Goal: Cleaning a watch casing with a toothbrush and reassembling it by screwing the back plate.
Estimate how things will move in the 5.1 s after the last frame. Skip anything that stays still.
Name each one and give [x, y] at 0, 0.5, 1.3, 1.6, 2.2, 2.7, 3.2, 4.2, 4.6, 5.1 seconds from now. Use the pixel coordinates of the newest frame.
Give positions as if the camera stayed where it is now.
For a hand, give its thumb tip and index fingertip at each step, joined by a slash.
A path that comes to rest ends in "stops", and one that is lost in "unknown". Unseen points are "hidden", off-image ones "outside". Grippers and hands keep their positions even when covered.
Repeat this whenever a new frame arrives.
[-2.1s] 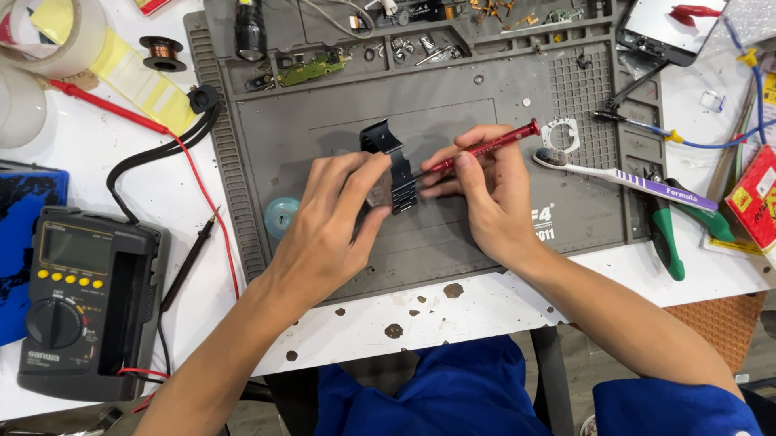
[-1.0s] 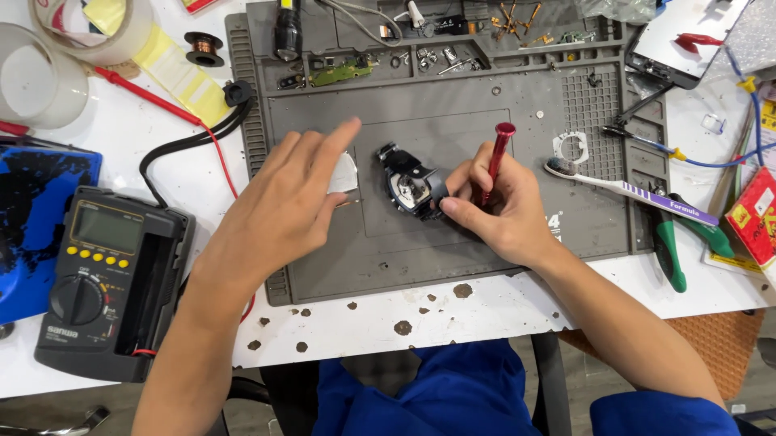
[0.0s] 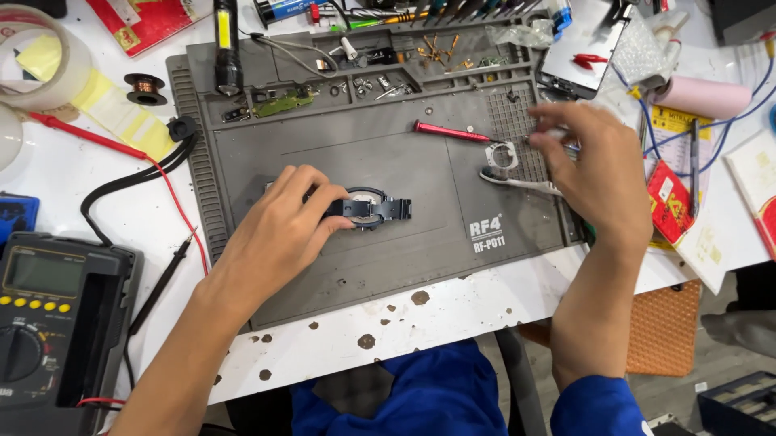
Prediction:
dark metal wristwatch: [361, 208] [358, 208] [361, 209] [362, 208] [360, 205] [355, 209] [353, 206] [349, 198] stops
white plastic spacer ring: [501, 155] [501, 155] [469, 162] [463, 169] [440, 174] [397, 211] hidden hidden hidden hidden
left hand: [349, 218]/[337, 199] [355, 216]/[339, 201] [364, 227]/[355, 197] [360, 214]/[348, 185] [358, 215]/[346, 189] [357, 211]/[341, 183] [356, 213]/[338, 192] [353, 200]/[334, 187] [352, 199]/[333, 188] [347, 196]/[335, 180]
right hand: [534, 138]/[529, 113] [499, 176]/[508, 142] [462, 178]/[488, 155] [462, 194]/[464, 156] [436, 187]/[425, 159] [397, 207]/[392, 197] [360, 215]/[369, 218] [361, 193]/[368, 204] [372, 184]/[371, 198] [389, 199]/[375, 202]

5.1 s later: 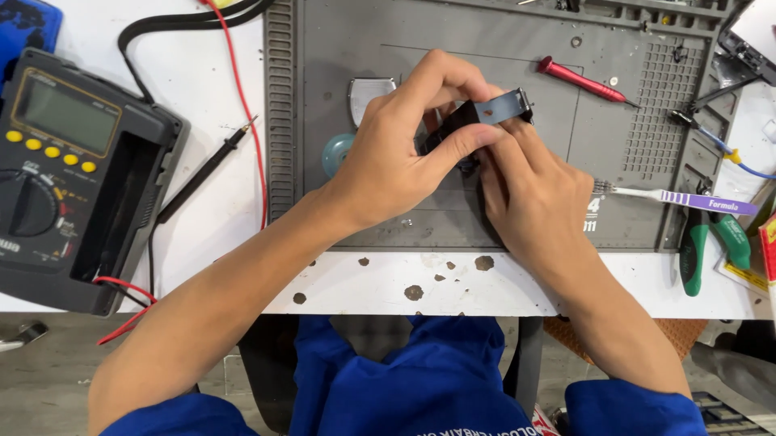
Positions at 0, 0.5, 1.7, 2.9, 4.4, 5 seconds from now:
dark metal wristwatch: [473, 121] [476, 130] [477, 127] [473, 127] [479, 132] [497, 136]
left hand: [492, 125]/[485, 99] [498, 140]/[489, 110] [493, 134]/[492, 81] [485, 126]/[487, 73] [495, 139]/[497, 80] [495, 140]/[501, 115]
right hand: [508, 143]/[489, 141] [512, 149]/[492, 161] [489, 149]/[482, 149] [467, 187]/[460, 157] [494, 194]/[480, 160] [512, 202]/[492, 157]

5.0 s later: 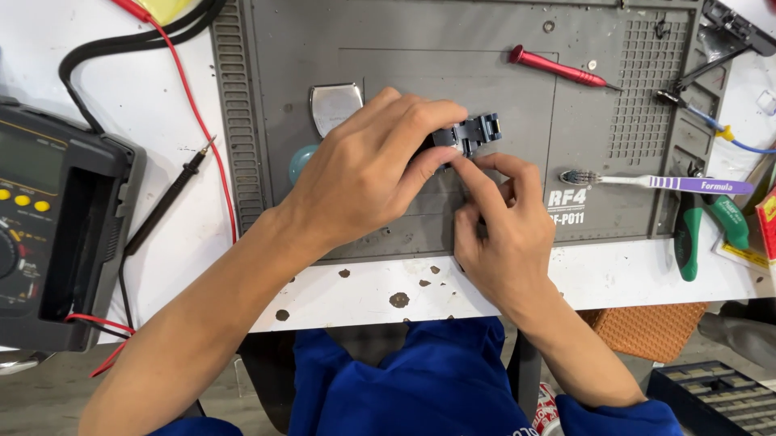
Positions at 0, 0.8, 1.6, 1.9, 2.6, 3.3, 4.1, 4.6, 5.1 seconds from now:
dark metal wristwatch: [458, 137] [457, 137] [453, 137] [469, 139] [462, 140] [447, 137] [445, 126] [447, 136] [439, 134]
left hand: [451, 144]/[454, 118] [451, 141]/[453, 118] [420, 141]/[432, 159] [446, 168]/[441, 159] [438, 157]/[434, 157] [461, 174]/[430, 111] [446, 132]/[437, 119] [446, 205]/[454, 155] [435, 211]/[448, 155]
right hand: [486, 200]/[459, 157] [487, 205]/[462, 157] [494, 198]/[467, 149] [499, 188]/[470, 149] [505, 183]/[473, 149] [495, 138]/[499, 114] [489, 137]/[489, 118] [500, 144]/[492, 126] [482, 156]/[487, 135]

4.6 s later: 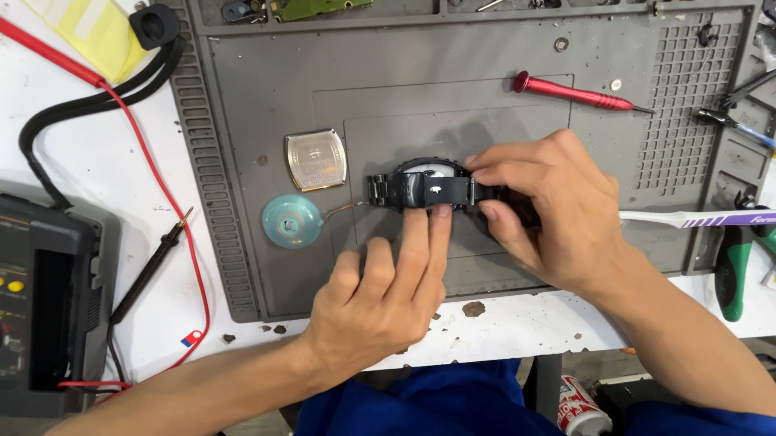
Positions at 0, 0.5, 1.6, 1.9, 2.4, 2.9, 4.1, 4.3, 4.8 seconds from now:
left hand: [430, 270]/[440, 207] [423, 266]/[436, 203] [440, 260]/[432, 210] [440, 269]/[428, 214] [430, 248]/[422, 214] [448, 238]/[426, 216] [436, 221]/[421, 211] [392, 213]/[382, 190] [315, 198]/[319, 128]
right hand: [492, 199]/[484, 174] [470, 214]/[478, 185] [473, 207]/[479, 185] [470, 207]/[476, 184] [472, 204]/[479, 179] [475, 210]/[484, 185] [474, 197]/[475, 177] [471, 191]/[477, 175] [496, 181]/[494, 168]

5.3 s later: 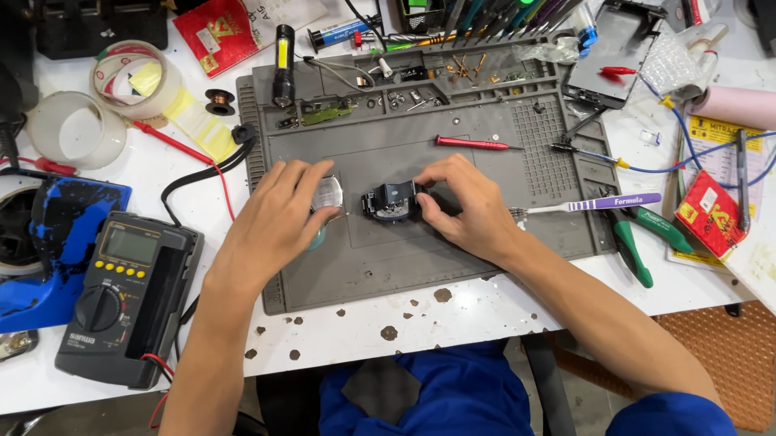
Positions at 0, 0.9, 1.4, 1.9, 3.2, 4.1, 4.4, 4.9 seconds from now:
dark metal wristwatch: [392, 202] [391, 202] [391, 203] [397, 204] [383, 189] [380, 187] [379, 187] [391, 194]
silver watch back plate: [327, 193] [324, 195] [329, 198] [325, 199] [392, 207] [395, 199] stops
left hand: [329, 210]/[327, 167] [339, 198]/[320, 170] [323, 216]/[322, 188] [324, 216]/[314, 179] [382, 217]/[381, 189] [386, 213]/[380, 194] [386, 212]/[383, 195] [395, 238]/[392, 213]
right hand: [421, 191]/[417, 180] [419, 189]/[418, 180] [420, 187]/[422, 179] [424, 189]/[425, 181] [406, 196]/[396, 180] [413, 189]/[403, 177] [411, 190]/[403, 177] [418, 191]/[412, 167]

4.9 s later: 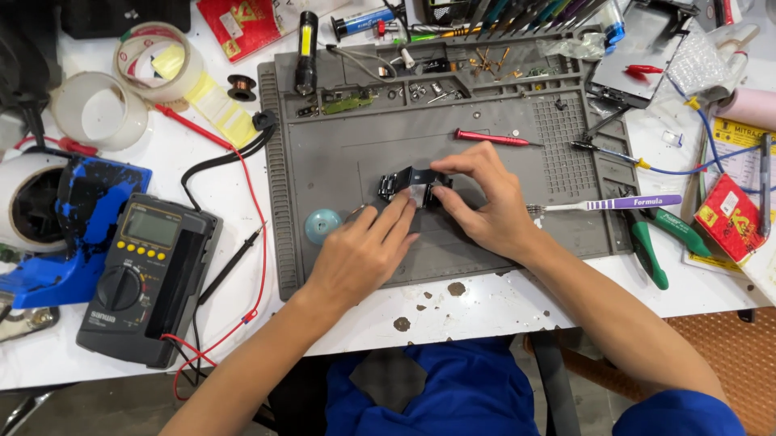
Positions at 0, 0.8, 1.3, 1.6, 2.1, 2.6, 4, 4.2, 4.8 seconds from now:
dark metal wristwatch: [412, 187] [408, 188] [411, 190] [413, 189] [393, 197] [396, 199] [393, 193] [393, 192] [331, 201]
silver watch back plate: [416, 194] [413, 193] [413, 186] [414, 184] [391, 192] [396, 192] hidden hidden hidden
black precision screwdriver: hidden hidden hidden hidden hidden hidden [482, 126] [484, 121] [468, 142]
left hand: [414, 231]/[413, 206] [403, 219]/[415, 208] [407, 227]/[415, 207] [406, 227]/[414, 204] [389, 241]/[395, 213] [392, 246]/[397, 216] [413, 227]/[399, 178] [409, 216]/[399, 177] [399, 167]/[401, 148]
right hand: [439, 185]/[436, 160] [430, 202]/[425, 184] [528, 109]/[530, 106] [614, 2]/outside outside outside [460, 155]/[492, 89] [460, 155]/[493, 89] [449, 171]/[471, 117]

